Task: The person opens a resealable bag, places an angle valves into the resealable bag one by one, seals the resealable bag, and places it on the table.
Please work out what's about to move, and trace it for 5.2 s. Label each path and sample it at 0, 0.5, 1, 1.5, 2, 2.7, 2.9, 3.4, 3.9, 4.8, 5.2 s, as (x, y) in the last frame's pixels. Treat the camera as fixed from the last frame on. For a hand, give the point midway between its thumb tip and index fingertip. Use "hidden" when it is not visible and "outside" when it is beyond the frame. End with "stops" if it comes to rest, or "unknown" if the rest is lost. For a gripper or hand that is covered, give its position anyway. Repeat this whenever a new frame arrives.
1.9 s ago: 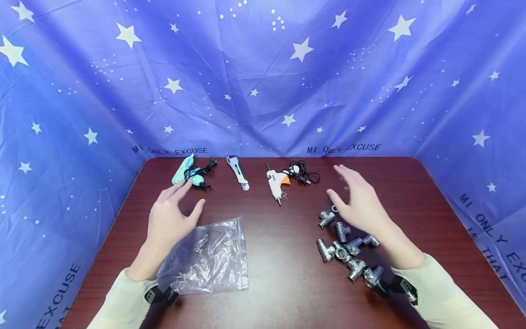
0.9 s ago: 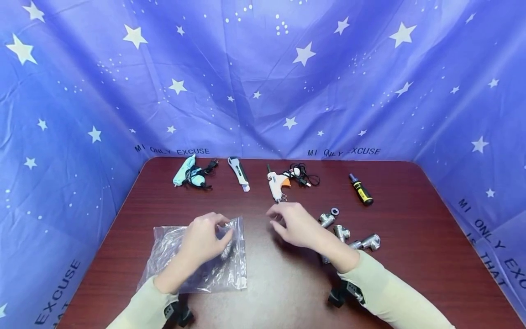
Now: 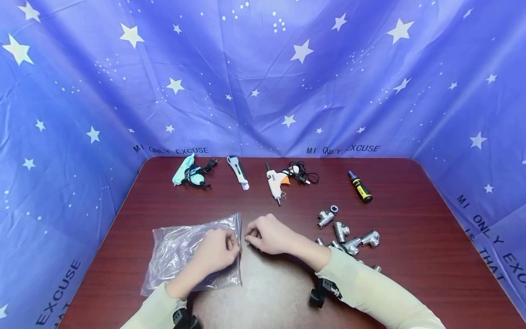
clear resealable plastic bag: (195, 255) (203, 246) (208, 238) (212, 233) (218, 229) (224, 230) (223, 229) (226, 233) (230, 228) (230, 233) (231, 236)
left hand: (237, 249) (246, 241) (239, 239) (236, 234) (230, 230) (231, 225) (237, 225) (246, 224) (253, 223) (252, 229) (253, 233)
right hand: (249, 240) (248, 234) (255, 229) (261, 227) (267, 224) (270, 220) (268, 215) (250, 232) (251, 228) (259, 225) (290, 203)

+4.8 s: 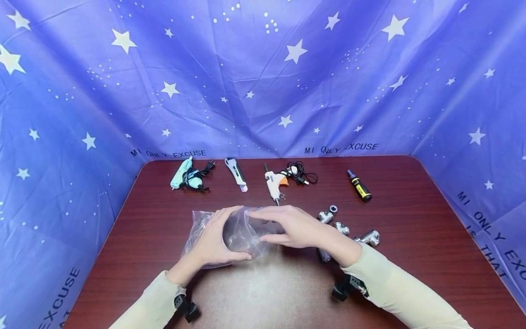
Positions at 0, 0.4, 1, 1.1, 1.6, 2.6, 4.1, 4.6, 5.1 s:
silver metal angle valve: (325, 218) (325, 218) (325, 218) (325, 218) (325, 219) (281, 224) (236, 241) stops
right hand: (257, 228) (288, 205) (332, 206) (332, 208) (325, 221) (279, 228) (243, 241) (291, 219) (319, 228)

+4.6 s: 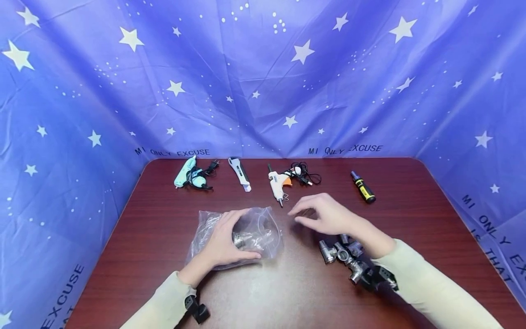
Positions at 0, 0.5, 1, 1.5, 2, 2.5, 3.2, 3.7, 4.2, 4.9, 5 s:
silver metal angle valve: (328, 252) (328, 252) (328, 254) (328, 254) (326, 252) (307, 237) (271, 235) (256, 240) (248, 245) hidden hidden
left hand: (260, 233) (259, 234) (260, 234) (260, 235) (261, 235) (261, 235) (261, 235) (255, 241) (249, 238) stops
right hand: (296, 219) (324, 229) (331, 257) (330, 259) (324, 256) (306, 241) (268, 240) (261, 246) (257, 249) (273, 242) (284, 236)

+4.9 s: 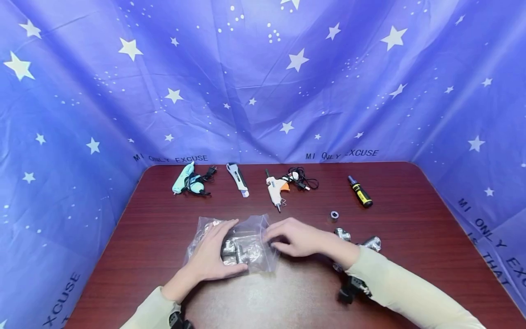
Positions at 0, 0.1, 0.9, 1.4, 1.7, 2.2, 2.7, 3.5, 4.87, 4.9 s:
silver metal angle valve: (343, 235) (343, 235) (345, 239) (345, 237) (344, 237) (316, 235) (275, 242) (254, 247) hidden hidden
right hand: (270, 246) (282, 241) (347, 243) (346, 243) (345, 240) (317, 237) (277, 247) (254, 252) (302, 230) (305, 230)

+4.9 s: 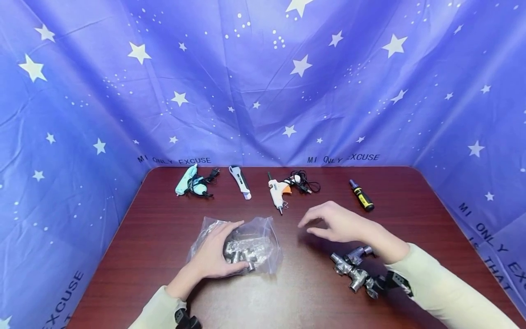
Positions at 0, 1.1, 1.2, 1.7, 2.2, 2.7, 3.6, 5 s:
silver metal angle valve: (340, 265) (338, 261) (338, 261) (322, 251) (290, 246) (271, 242) (260, 248) (245, 248)
right hand: (307, 231) (337, 268) (338, 268) (320, 254) (287, 248) (271, 250) (270, 253) (258, 249)

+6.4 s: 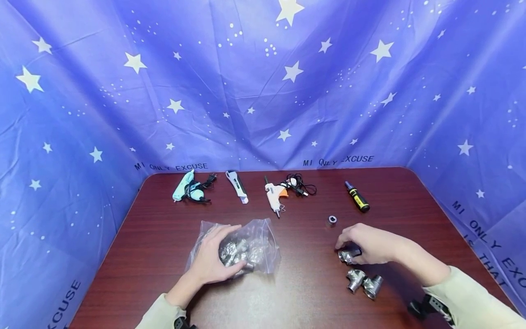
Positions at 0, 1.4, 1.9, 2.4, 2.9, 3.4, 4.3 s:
silver metal angle valve: (348, 255) (262, 243) (252, 239) (248, 238) (240, 242) hidden hidden
right hand: (348, 257) (265, 248) (261, 247) (259, 245) (252, 257) (269, 247) (360, 240)

